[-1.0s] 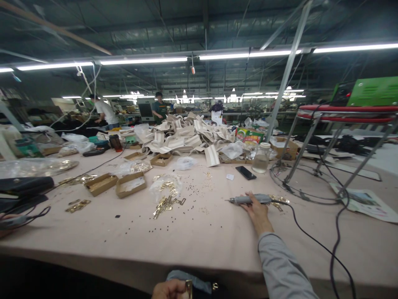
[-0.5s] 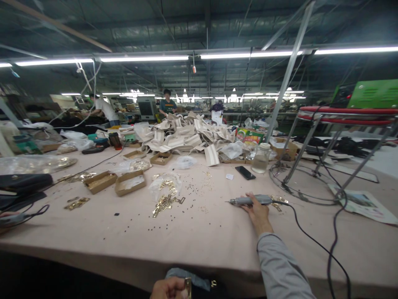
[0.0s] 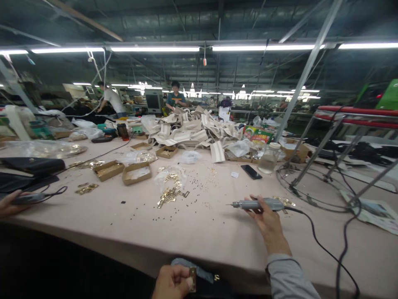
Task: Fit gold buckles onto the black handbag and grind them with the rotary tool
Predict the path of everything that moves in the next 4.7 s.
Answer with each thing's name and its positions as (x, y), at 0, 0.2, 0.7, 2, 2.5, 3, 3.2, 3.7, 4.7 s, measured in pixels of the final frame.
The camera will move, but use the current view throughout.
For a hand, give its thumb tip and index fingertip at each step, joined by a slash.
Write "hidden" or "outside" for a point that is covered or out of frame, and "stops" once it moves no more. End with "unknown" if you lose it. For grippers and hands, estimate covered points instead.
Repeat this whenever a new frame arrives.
gray corded rotary tool: (259, 204) (253, 217) (233, 240) (236, 245) (239, 245) (238, 248) (238, 248) (241, 256) (238, 257)
gold buckle: hidden (195, 271) (195, 274) (194, 280) (194, 282) (193, 282) (192, 282) (194, 286) (197, 287)
right hand: (257, 197)/(258, 199) (252, 209)/(251, 210) (229, 229)/(229, 229) (229, 234)/(232, 233) (230, 235)/(234, 234) (229, 237)/(233, 235) (231, 238)/(234, 236) (225, 250)/(230, 241) (222, 251)/(226, 242)

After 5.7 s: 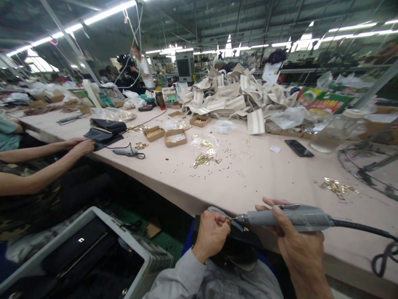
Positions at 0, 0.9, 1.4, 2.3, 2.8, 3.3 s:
gray corded rotary tool: (287, 218) (284, 219) (283, 222) (267, 229) (244, 219) (248, 212)
left hand: (228, 226)/(232, 231) (228, 227)/(233, 232) (228, 228)/(232, 235) (229, 226)/(224, 239) (228, 229)/(223, 237) (227, 233)/(229, 239)
right hand: (272, 206)/(274, 202) (269, 206)/(270, 202) (266, 208)/(268, 203) (244, 228)/(247, 211) (223, 229)/(226, 221) (230, 228)/(230, 219)

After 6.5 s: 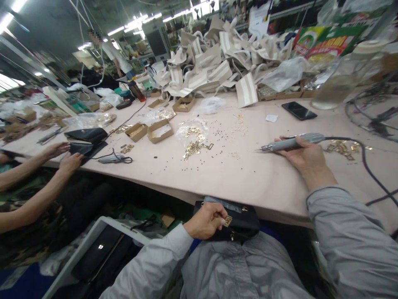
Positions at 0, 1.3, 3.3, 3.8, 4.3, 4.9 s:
gray corded rotary tool: (292, 143) (295, 140) (288, 141) (289, 141) (293, 140) (282, 190)
gold buckle: (227, 220) (233, 204) hidden hidden (226, 207) (222, 210)
left hand: (223, 224)/(227, 223) (237, 208)/(229, 208) unknown
right hand: (295, 140)/(294, 136) (294, 140)/(294, 135) (285, 135)/(291, 136) (285, 136)/(291, 137) (291, 135)/(294, 136) (274, 186)/(273, 179)

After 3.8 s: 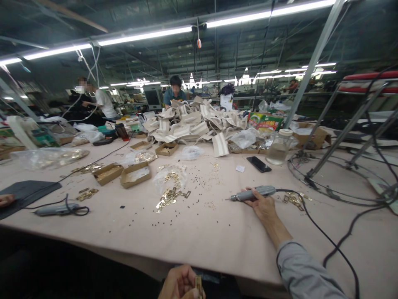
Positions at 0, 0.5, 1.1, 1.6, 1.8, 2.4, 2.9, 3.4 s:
gray corded rotary tool: (254, 194) (256, 194) (249, 254) (241, 267) (240, 269) (236, 271) (232, 282) outside
gold buckle: hidden (199, 283) (194, 288) (191, 288) (191, 289) (190, 290) (192, 290) (190, 293)
right hand: (250, 190)/(255, 190) (253, 190)/(257, 190) (242, 250)/(242, 240) (230, 265)/(234, 248) (228, 268)/(234, 248) (223, 271)/(230, 249) (218, 282)/(214, 275) outside/(203, 277)

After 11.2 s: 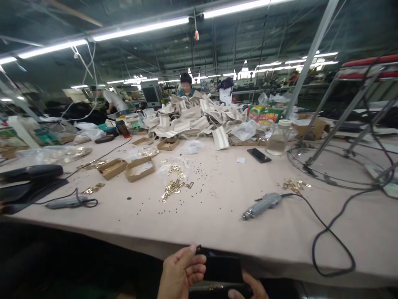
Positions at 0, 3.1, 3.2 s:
black handbag: (219, 272) hidden (209, 275)
gold buckle: hidden (256, 224) (237, 261)

